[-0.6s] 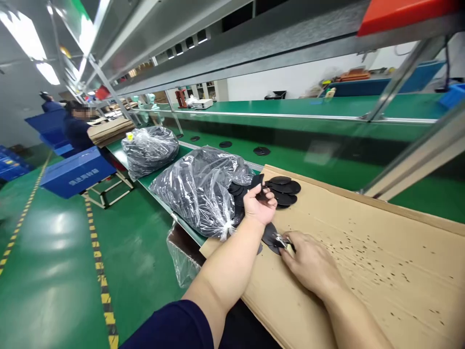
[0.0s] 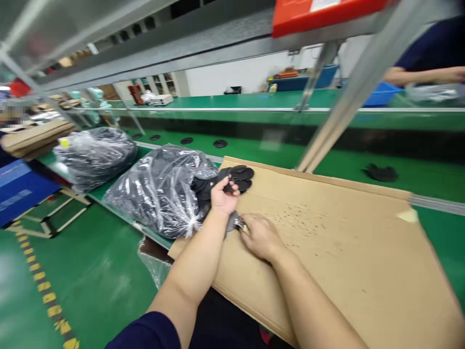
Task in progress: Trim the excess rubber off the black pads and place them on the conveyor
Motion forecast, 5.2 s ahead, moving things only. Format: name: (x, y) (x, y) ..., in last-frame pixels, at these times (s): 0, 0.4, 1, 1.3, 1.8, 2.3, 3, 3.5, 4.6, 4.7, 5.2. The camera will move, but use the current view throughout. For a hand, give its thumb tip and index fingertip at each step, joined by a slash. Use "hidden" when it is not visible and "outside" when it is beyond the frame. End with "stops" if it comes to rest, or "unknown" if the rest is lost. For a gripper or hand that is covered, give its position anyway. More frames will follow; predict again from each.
cream-handled cutting pliers: (242, 225) (272, 211) (291, 222) (293, 214) (283, 223) (291, 219) (290, 214) (286, 217) (298, 215) stops
black ridged rubber pad: (227, 183) (240, 182) (259, 195) (262, 201) (259, 194) (260, 196) (266, 204) (265, 204) (263, 200) (265, 203) (261, 198)
black oval pad: (234, 222) (261, 223) (276, 207) (276, 216) (276, 203) (273, 205) (271, 208) (269, 209) (263, 200) stops
left hand: (228, 178)/(229, 177) (246, 184)/(241, 185) (274, 206)/(268, 194) (276, 212)/(272, 200) (273, 201)/(266, 194) (274, 203)/(268, 194) (280, 213)/(278, 204) (280, 213)/(277, 206) (268, 199)/(267, 196) (268, 200)/(269, 199) (271, 200)/(260, 190)
right hand: (244, 230)/(240, 226) (266, 217)/(267, 213) (283, 205)/(282, 206) (281, 206)/(286, 200) (276, 207)/(283, 206) (280, 205)/(283, 205) (284, 199)/(284, 194) (280, 199)/(275, 207) (281, 206)/(278, 201) stops

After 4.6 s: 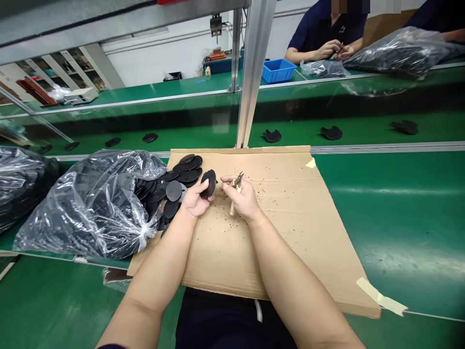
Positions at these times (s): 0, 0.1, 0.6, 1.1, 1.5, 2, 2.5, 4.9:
cream-handled cutting pliers: (237, 187) (233, 187) (233, 188) (233, 188) (227, 195) (226, 195) (251, 181) (264, 179)
black ridged rubber pad: (208, 183) (209, 186) (205, 182) (207, 183) (210, 188) (209, 187) (210, 181) (177, 140)
right hand: (221, 184)/(220, 181) (220, 188)/(218, 184) (220, 184)/(217, 180) (221, 183)/(219, 182) (216, 191)/(211, 187) (215, 191)/(211, 185) (236, 174)/(242, 175) (254, 179)/(262, 170)

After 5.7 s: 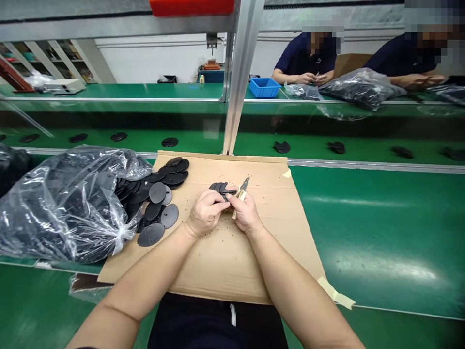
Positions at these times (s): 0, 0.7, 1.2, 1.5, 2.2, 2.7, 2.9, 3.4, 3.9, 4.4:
cream-handled cutting pliers: (241, 193) (240, 196) (234, 195) (228, 197) (225, 198) (227, 197) (224, 200) (217, 206) (217, 209) (218, 204)
black ridged rubber pad: (220, 189) (219, 194) (202, 191) (200, 188) (201, 190) (201, 182) (201, 186) (204, 196) (205, 198) (200, 193)
left hand: (223, 206)/(231, 207) (212, 190)/(213, 185) (209, 191)/(207, 186) (207, 189)/(204, 183) (206, 191)/(205, 185) (205, 185)/(199, 180) (202, 182)/(199, 177) (208, 191)/(209, 187) (209, 193)/(210, 189) (204, 191)/(210, 188)
right hand: (227, 194)/(227, 190) (225, 200)/(228, 196) (224, 198)/(229, 183) (221, 201)/(223, 192) (223, 202)/(221, 193) (222, 202)/(220, 191) (220, 204)/(220, 192) (213, 211)/(212, 199) (218, 212)/(214, 205) (215, 209)/(212, 206)

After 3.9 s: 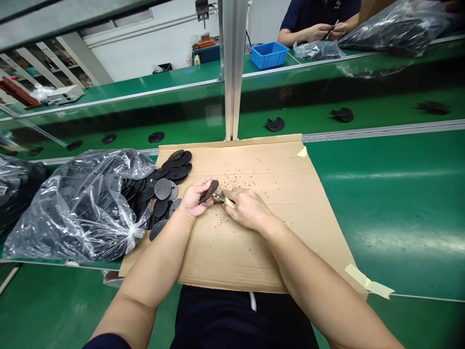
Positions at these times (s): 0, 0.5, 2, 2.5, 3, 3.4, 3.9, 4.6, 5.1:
cream-handled cutting pliers: (225, 200) (225, 195) (232, 190) (189, 182) (166, 178) (233, 163) (244, 175) (236, 177) (236, 174)
black ridged rubber pad: (209, 191) (204, 186) (206, 188) (206, 184) (206, 181) (206, 178) (211, 180) stops
black oval pad: hidden hidden hidden hidden hidden (212, 170) (220, 180) (222, 186) (218, 183)
left hand: (213, 184)/(215, 180) (208, 183)/(215, 179) (211, 181)/(213, 177) (207, 171)/(208, 172) unknown
right hand: (226, 203)/(221, 197) (222, 201)/(219, 198) (224, 196)/(219, 197) (190, 187)/(185, 184) (174, 177)/(170, 177) (215, 166)/(223, 160) (228, 177)/(232, 172) (222, 177)/(225, 180) (224, 174)/(226, 177)

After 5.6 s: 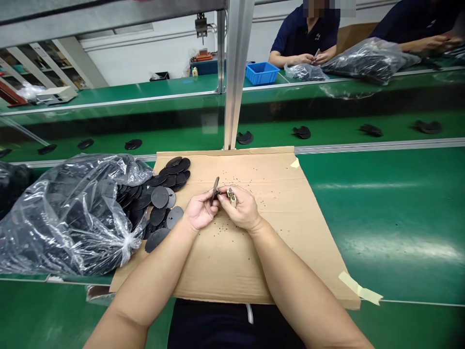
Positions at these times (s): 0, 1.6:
cream-handled cutting pliers: (232, 197) (239, 189)
right hand: (221, 196)/(217, 192) (228, 190)/(230, 187)

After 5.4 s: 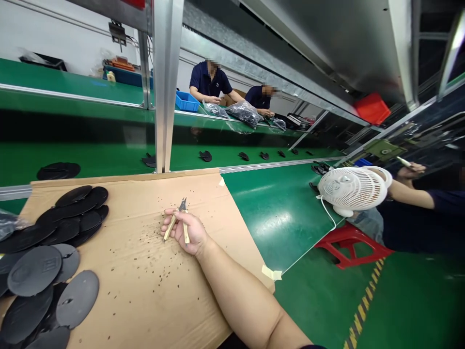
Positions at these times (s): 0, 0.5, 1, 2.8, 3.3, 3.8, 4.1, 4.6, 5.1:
cream-handled cutting pliers: (179, 218) (180, 216) (193, 208) hidden hidden (156, 229) (160, 230) (160, 228) (165, 224)
black ridged rubber pad: (149, 160) (149, 160) (149, 160) hidden hidden (130, 223) (126, 227) stops
right hand: (173, 211)/(167, 211) (178, 205)/(171, 207) (192, 199)/(187, 195) unknown

